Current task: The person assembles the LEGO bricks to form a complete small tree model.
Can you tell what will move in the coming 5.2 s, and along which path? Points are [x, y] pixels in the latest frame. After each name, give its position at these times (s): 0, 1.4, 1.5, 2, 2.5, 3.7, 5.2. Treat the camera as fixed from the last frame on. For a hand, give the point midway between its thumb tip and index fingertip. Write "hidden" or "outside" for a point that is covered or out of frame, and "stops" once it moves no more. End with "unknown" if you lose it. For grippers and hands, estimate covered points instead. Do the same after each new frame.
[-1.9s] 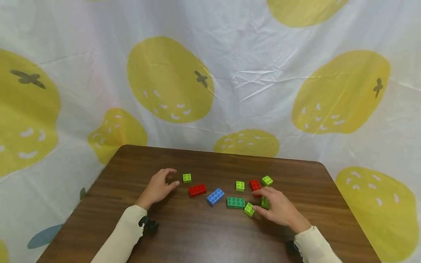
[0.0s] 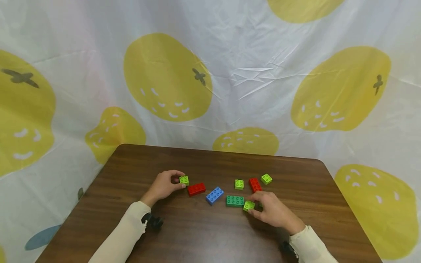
lime green square brick: [184, 180] [218, 217] [220, 218] [223, 223] [224, 226] stops
lime green square brick: [249, 207] [230, 214] [229, 214] [228, 219] [225, 220] stops
left hand: [189, 178] [221, 213] [223, 214] stops
right hand: [248, 202] [229, 209] [228, 210] [226, 213] [225, 214] [226, 218] [254, 191]

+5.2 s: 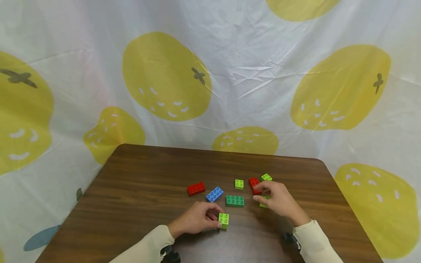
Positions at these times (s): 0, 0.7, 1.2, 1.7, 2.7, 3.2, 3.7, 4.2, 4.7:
lime green square brick: [264, 202] [264, 200] [263, 201] [258, 198] [229, 211] [225, 217] stops
right hand: [253, 191] [260, 196] [259, 196] [254, 193] [227, 207] [222, 212] [222, 213] stops

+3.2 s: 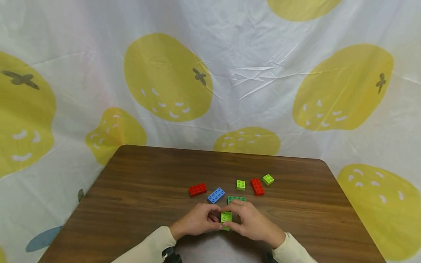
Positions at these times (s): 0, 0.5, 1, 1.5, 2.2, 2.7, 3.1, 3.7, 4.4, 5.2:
red rectangular brick: [198, 190] [198, 190] [198, 190] [198, 190] [198, 190] [198, 190] [198, 189] [196, 188] [203, 197] [215, 211]
left hand: [226, 216] [226, 217] [225, 216] [226, 215] [213, 192] [204, 183] [204, 187] [203, 185] [211, 194] [225, 207]

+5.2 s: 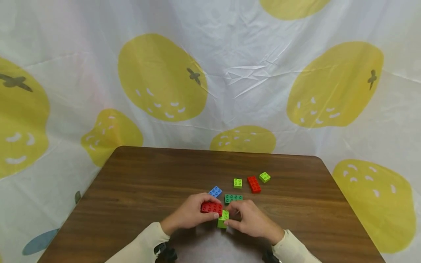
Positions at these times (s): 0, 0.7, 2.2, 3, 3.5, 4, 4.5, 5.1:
dark green rectangular brick: [234, 199] [234, 199] [234, 199] [234, 199] [235, 198] [234, 203] [234, 210] [234, 213]
right hand: [225, 214] [225, 214] [229, 195] [231, 195] [232, 193] [230, 198] [230, 206] [228, 210]

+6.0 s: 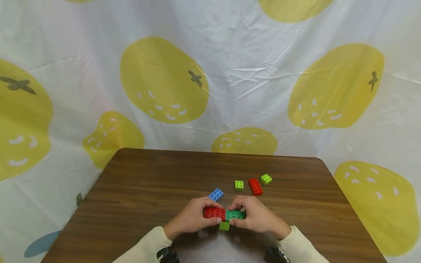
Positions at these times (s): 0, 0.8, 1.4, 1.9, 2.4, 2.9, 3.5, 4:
blue rectangular brick: [216, 194] [216, 194] [216, 194] [214, 195] [214, 194] [212, 193] [214, 193] [218, 206]
left hand: [224, 210] [221, 205] [214, 189] [217, 192] [218, 193] [215, 190] [217, 191] [221, 202]

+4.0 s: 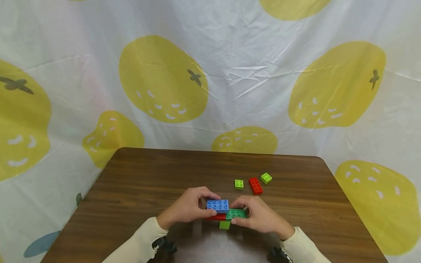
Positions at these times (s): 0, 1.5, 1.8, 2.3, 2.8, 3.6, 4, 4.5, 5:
red rectangular brick: [217, 217] [208, 213] stops

